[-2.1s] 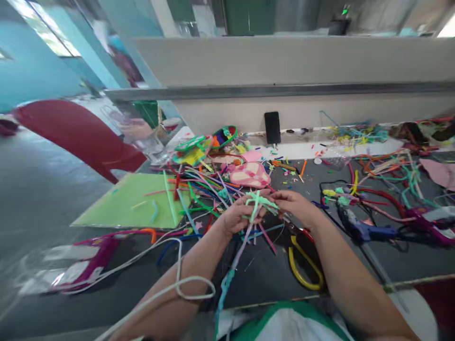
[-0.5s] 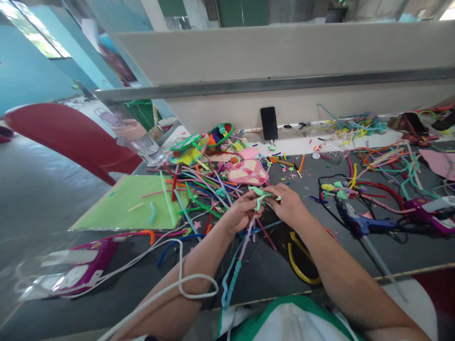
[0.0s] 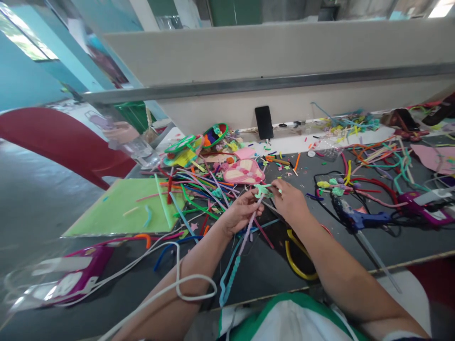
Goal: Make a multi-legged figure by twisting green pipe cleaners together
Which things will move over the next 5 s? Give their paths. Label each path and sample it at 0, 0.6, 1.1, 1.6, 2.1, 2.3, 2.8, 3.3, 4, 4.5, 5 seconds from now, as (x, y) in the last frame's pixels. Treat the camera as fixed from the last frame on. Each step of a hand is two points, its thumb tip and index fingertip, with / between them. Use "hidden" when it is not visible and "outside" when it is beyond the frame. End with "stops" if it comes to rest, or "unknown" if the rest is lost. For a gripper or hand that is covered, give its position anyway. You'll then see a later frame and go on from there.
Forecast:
green, pink and blue pipe cleaner figure: (257, 208) (252, 205) (245, 204) (259, 199) (261, 200) (262, 203) (264, 204) (266, 204) (269, 208) stops
left hand: (260, 206)/(263, 193) (257, 198)/(257, 197) (250, 194)/(250, 193) (237, 183)/(237, 171) (262, 186)/(267, 181) (262, 190)/(267, 185) (263, 190)/(267, 189) (264, 195)/(266, 193) (269, 200)/(268, 198) (270, 198)/(271, 198) (272, 196)/(274, 197)
right hand: (273, 189)/(268, 188) (273, 195)/(277, 167) (258, 198)/(255, 190) (267, 188)/(267, 189) (268, 189)/(270, 191) (267, 193)/(269, 193) (273, 191)/(271, 186) (272, 190)/(272, 190) (274, 196)/(275, 200) (274, 194)/(275, 198) (275, 193)/(273, 192)

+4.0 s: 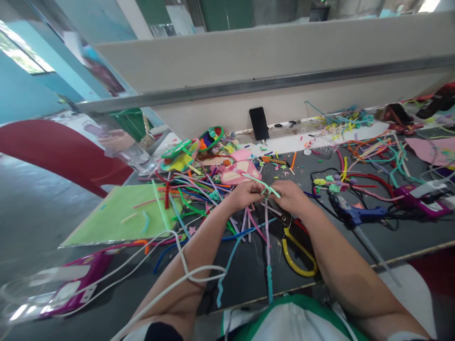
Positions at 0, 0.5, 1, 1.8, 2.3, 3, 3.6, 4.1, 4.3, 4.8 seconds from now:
left hand: (265, 200)/(264, 198) (267, 198)/(267, 198) (269, 196)/(271, 196) (268, 194)/(276, 186) (262, 195)/(274, 185) (267, 193)/(268, 195) (265, 198)/(266, 194) (265, 197)/(267, 195) (261, 199)/(263, 198) (265, 196)/(271, 194)

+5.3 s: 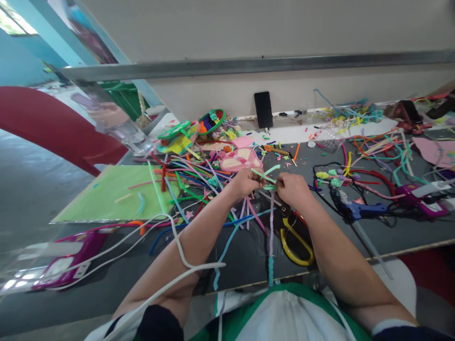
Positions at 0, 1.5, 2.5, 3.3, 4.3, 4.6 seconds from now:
green, pink and blue pipe cleaner figure: (272, 198) (271, 185) (260, 189) (258, 188) stops
left hand: (266, 188)/(265, 184) (282, 172)/(277, 179) (275, 173)/(269, 179) stops
right hand: (281, 183)/(277, 184) (285, 169)/(284, 175) (279, 176)/(276, 171) (280, 172)/(279, 174) (277, 172)/(277, 175) (276, 174)/(276, 176)

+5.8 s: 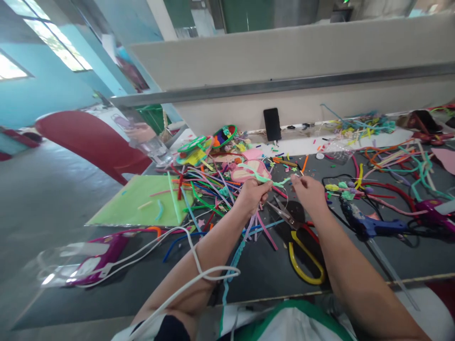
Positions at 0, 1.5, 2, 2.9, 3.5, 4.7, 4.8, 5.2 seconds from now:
green, pink and blue pipe cleaner figure: (261, 199) (262, 199) (263, 201) (268, 203) (272, 202) (277, 206) stops
left hand: (276, 182)/(270, 189) (276, 184)/(271, 193) (277, 184)/(273, 194) (284, 195)/(282, 200) (282, 191)/(278, 194) stops
right hand: (291, 176)/(291, 187) (282, 191)/(279, 191) (277, 189)/(283, 194) (280, 195)/(281, 191) (281, 196)/(282, 195) (282, 184)/(285, 196) (280, 189)/(285, 197) (281, 194)/(285, 197)

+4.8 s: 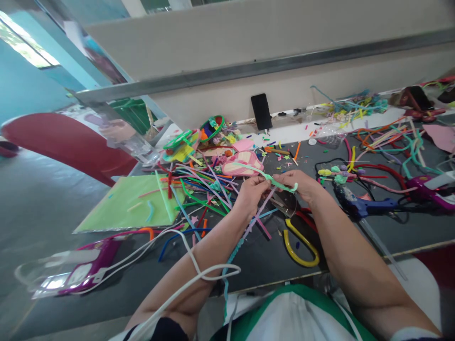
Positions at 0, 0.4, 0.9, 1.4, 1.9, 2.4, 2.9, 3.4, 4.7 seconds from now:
green, pink and blue pipe cleaner figure: (269, 196) (270, 196) (273, 193) (274, 191) (277, 188) (277, 188) (275, 191) (274, 196) (274, 201)
left hand: (275, 180)/(271, 184) (274, 181)/(271, 185) (267, 179)/(267, 180) (267, 168)/(273, 171) (265, 186)/(269, 187) (254, 170)/(254, 171) (274, 177)/(272, 180) (237, 152)/(244, 159) (268, 190)/(274, 185)
right hand: (271, 178)/(276, 186) (272, 183)/(276, 186) (275, 181)/(276, 182) (275, 181)/(275, 183) (279, 179)/(279, 179) (278, 177)/(280, 178) (274, 182)/(276, 182) (275, 185)/(277, 186) (273, 190)/(274, 191)

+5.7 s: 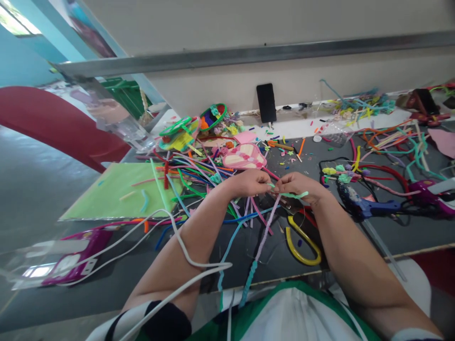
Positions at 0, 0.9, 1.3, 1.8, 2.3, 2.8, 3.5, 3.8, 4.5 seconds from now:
green, pink and blue pipe cleaner figure: (277, 202) (278, 202) (280, 200) (281, 197) (282, 193) (281, 197) (281, 199) stops
left hand: (272, 191)/(267, 194) (266, 184)/(263, 189) (263, 177)/(261, 188) (274, 185)/(272, 180) (278, 178)/(276, 174) (270, 174)/(273, 175) (276, 176)/(273, 183) (278, 177)/(271, 184) (271, 183)/(272, 184)
right hand: (274, 191)/(275, 193) (274, 191)/(274, 191) (278, 187)/(276, 187) (279, 185)/(278, 186) (282, 181)/(280, 181) (279, 184)/(277, 184) (279, 185)/(277, 185) stops

